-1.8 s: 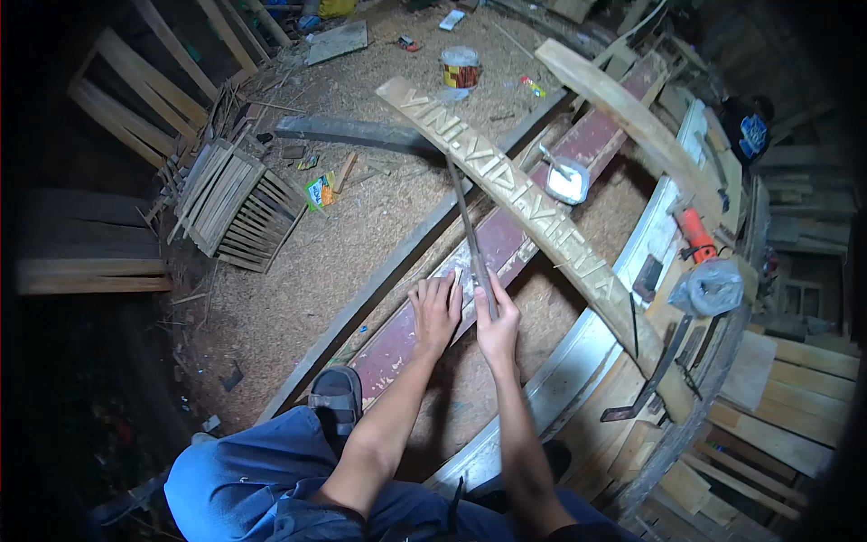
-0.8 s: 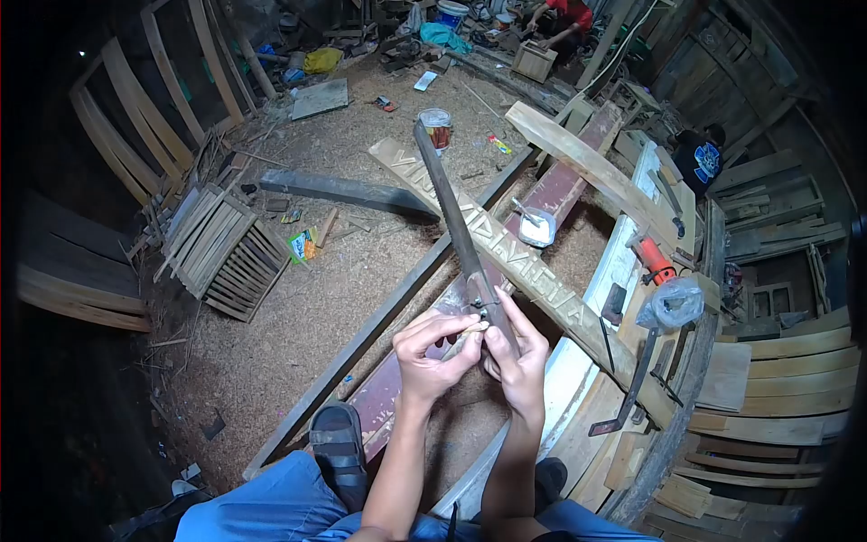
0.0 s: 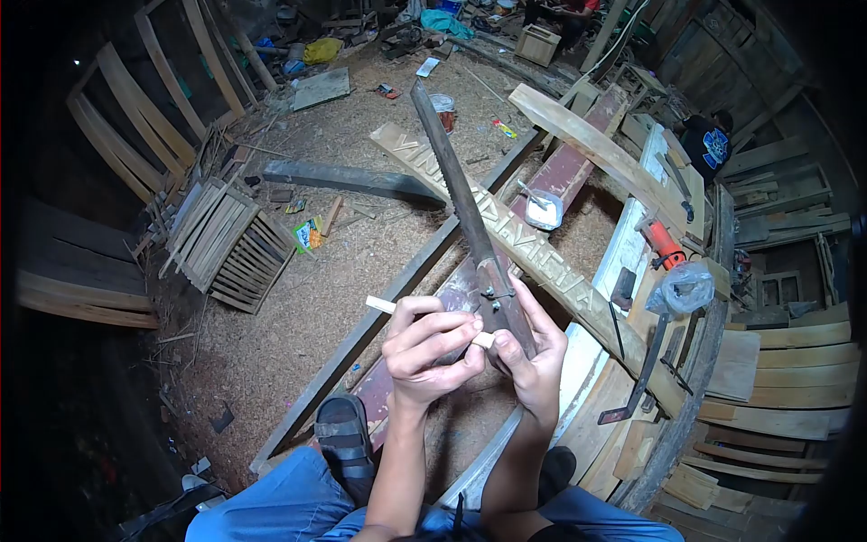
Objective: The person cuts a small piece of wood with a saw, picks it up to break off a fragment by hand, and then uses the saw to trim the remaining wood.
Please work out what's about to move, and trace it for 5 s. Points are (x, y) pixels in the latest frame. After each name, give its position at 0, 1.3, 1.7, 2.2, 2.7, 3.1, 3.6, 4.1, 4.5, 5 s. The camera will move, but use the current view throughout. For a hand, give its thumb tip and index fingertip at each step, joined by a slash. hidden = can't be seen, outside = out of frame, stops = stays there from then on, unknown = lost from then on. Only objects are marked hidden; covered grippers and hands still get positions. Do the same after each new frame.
hand saw with wooden handle: (467, 220) (461, 232) (454, 254) (463, 305) (452, 313) (453, 312) (457, 308) stops
small thin pale wood strip: (431, 322) (450, 341) (429, 299) (441, 318) (439, 316) (438, 315) (439, 312) (445, 312) stops
left hand: (479, 336)/(477, 321) (452, 298)/(461, 274) (435, 287)/(433, 269) (451, 310)/(449, 302) (445, 309)/(442, 302) (445, 310)/(441, 298) (449, 308)/(445, 297) stops
right hand: (495, 329)/(510, 273) (466, 321)/(495, 271) (462, 304)/(477, 263) (473, 348)/(484, 324) (463, 359)/(472, 336) (465, 357)/(474, 332) (466, 354)/(476, 332) (468, 351)/(478, 331) stops

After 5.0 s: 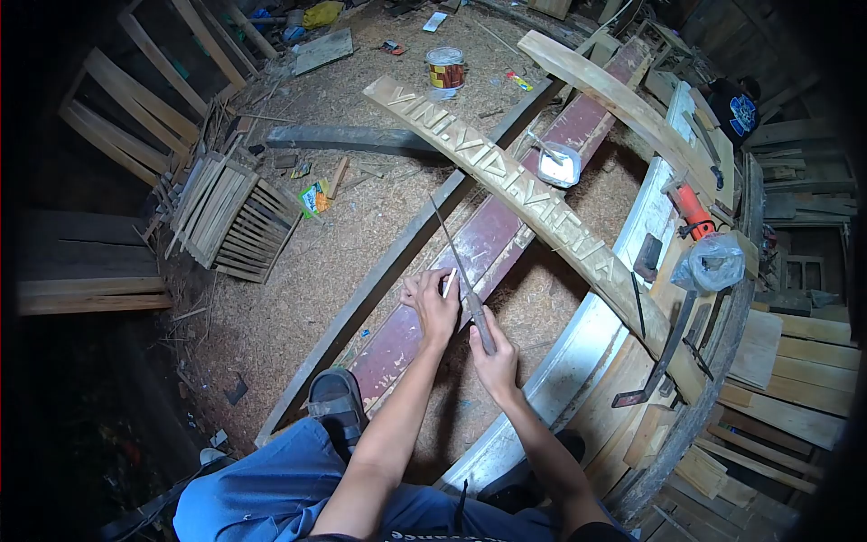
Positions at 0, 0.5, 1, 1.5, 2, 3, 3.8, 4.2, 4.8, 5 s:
right hand: (474, 327)/(487, 304) (476, 325)/(488, 304) (474, 328)/(486, 307) (467, 332)/(478, 309) (465, 332)/(474, 308) (467, 329)/(475, 303) (463, 323)/(470, 299) (469, 326)/(476, 300) (470, 325)/(476, 301) (467, 320)/(473, 295)

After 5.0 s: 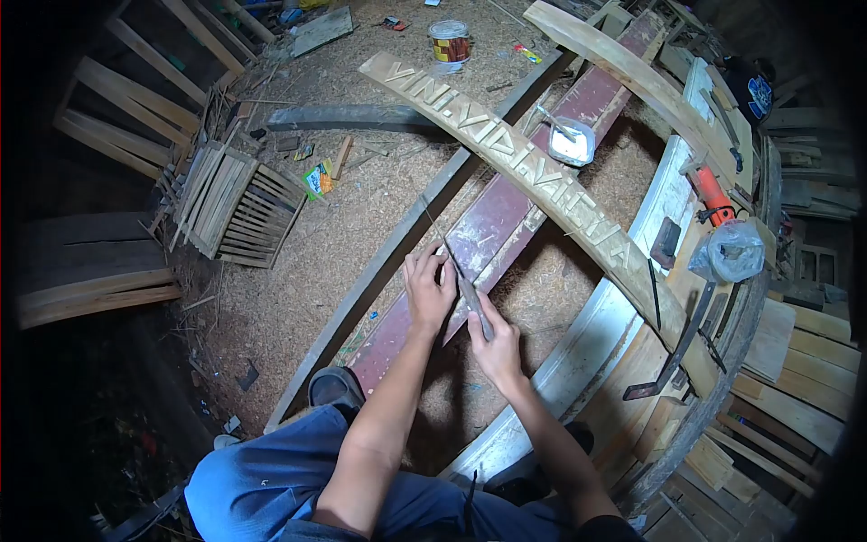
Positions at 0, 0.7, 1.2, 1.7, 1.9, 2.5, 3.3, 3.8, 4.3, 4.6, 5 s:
hand saw with wooden handle: (458, 270) (456, 270) (455, 265) (452, 264) (455, 267) (458, 271) (446, 248) (456, 270) (448, 254) (445, 252) (458, 271)
left hand: (449, 260)/(444, 258) (448, 260)/(444, 257) (448, 262)/(444, 261) (442, 257)/(437, 249) (438, 251)/(422, 237) stops

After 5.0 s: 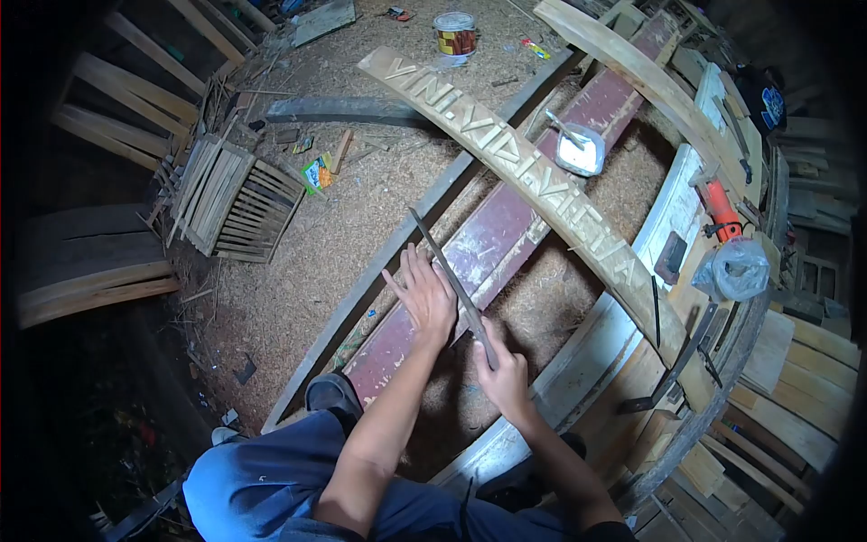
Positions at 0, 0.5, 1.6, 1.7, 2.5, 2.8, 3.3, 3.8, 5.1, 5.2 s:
hand saw with wooden handle: (457, 287) (453, 272) (455, 266) (455, 263) (463, 286) (466, 289) (452, 266) (453, 266) (465, 261) (459, 262)
left hand: (436, 263)/(422, 246) (437, 261)/(424, 242) (438, 260)/(426, 240) (438, 260)/(426, 241) (422, 248)/(407, 234) (421, 248)/(406, 232) (421, 248)/(403, 231) (423, 248)/(405, 229) (439, 285)/(436, 279) (430, 283)/(430, 277)
right hand: (470, 332)/(479, 301) (466, 327)/(475, 300) (469, 317)/(478, 289) (470, 318)/(478, 297) (478, 336)/(487, 307) (485, 342)/(492, 313) (473, 327)/(480, 296) (469, 320)/(476, 290) (468, 307)/(481, 285) (465, 307)/(478, 284)

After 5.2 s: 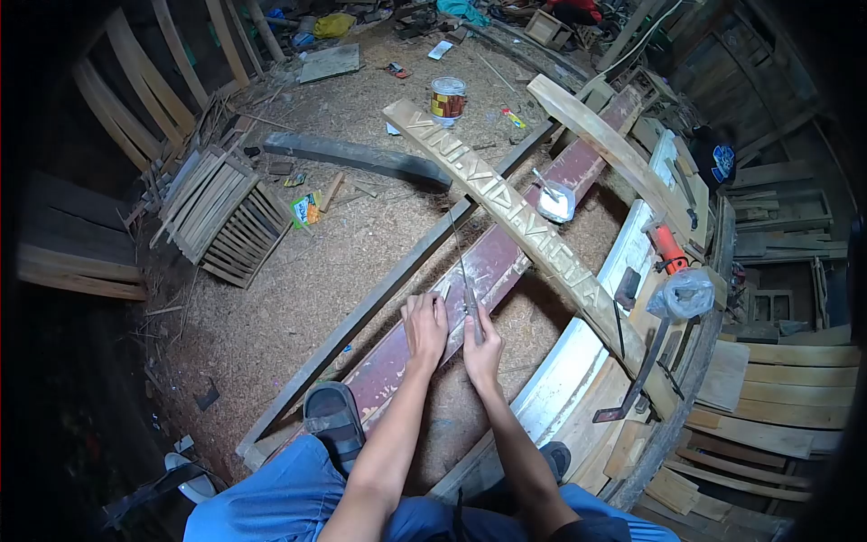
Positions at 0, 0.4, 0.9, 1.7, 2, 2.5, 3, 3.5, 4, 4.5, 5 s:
hand saw with wooden handle: (466, 279) (472, 291) (467, 296) (464, 300) (461, 299) (463, 297) (473, 320) (487, 299) (456, 286) (469, 296) (475, 318)
left hand: (438, 298)/(436, 294) (449, 287)/(447, 285) (449, 292)/(445, 289) (438, 279)/(419, 250) (429, 254)/(408, 241) (422, 257)/(404, 244) (418, 257)/(400, 243) (415, 256)/(396, 249) (417, 261)/(399, 245) (422, 269)/(407, 246) (424, 261)/(405, 247)
right hand: (470, 316)/(480, 299) (480, 322)/(488, 304) (484, 332)/(489, 312) (481, 343)/(485, 325) (475, 344)/(481, 324) (472, 345)/(478, 325) (487, 364)/(492, 342) (499, 341)/(504, 322) (472, 331)/(476, 310) (482, 335)/(485, 316) (489, 364)/(494, 343)

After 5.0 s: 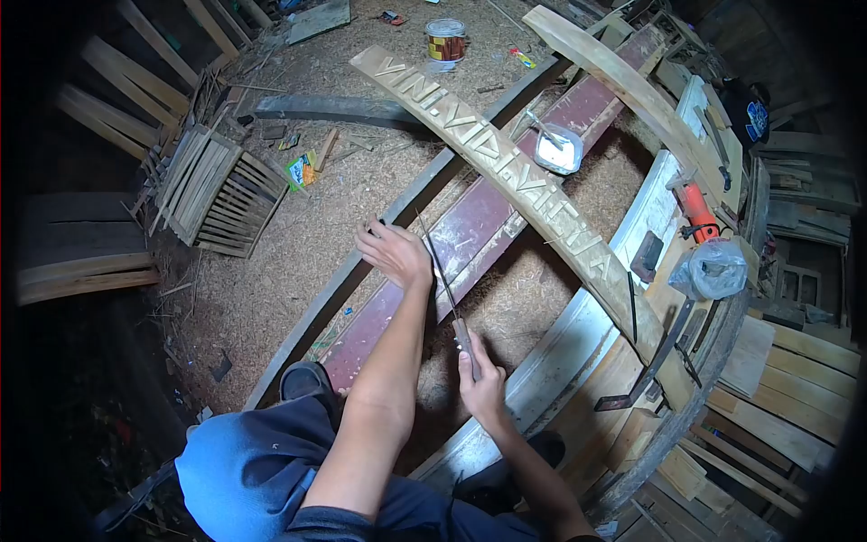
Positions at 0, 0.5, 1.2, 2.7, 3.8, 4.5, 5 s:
hand saw with wooden handle: (450, 295) (445, 277) (436, 260) (441, 262) (445, 274) (439, 261) (442, 256)
left hand: (395, 226)/(371, 212) (387, 213)/(355, 205) (391, 225)/(364, 209) (389, 222)/(364, 214) (389, 223)/(363, 215) (395, 224)/(372, 214) (394, 224)/(370, 214)
right hand: (465, 351)/(473, 325) (462, 328)/(468, 303) (453, 312)/(457, 289) (461, 314)/(467, 285) (461, 329)/(469, 302) (458, 317)/(464, 290) (454, 300)/(460, 277)

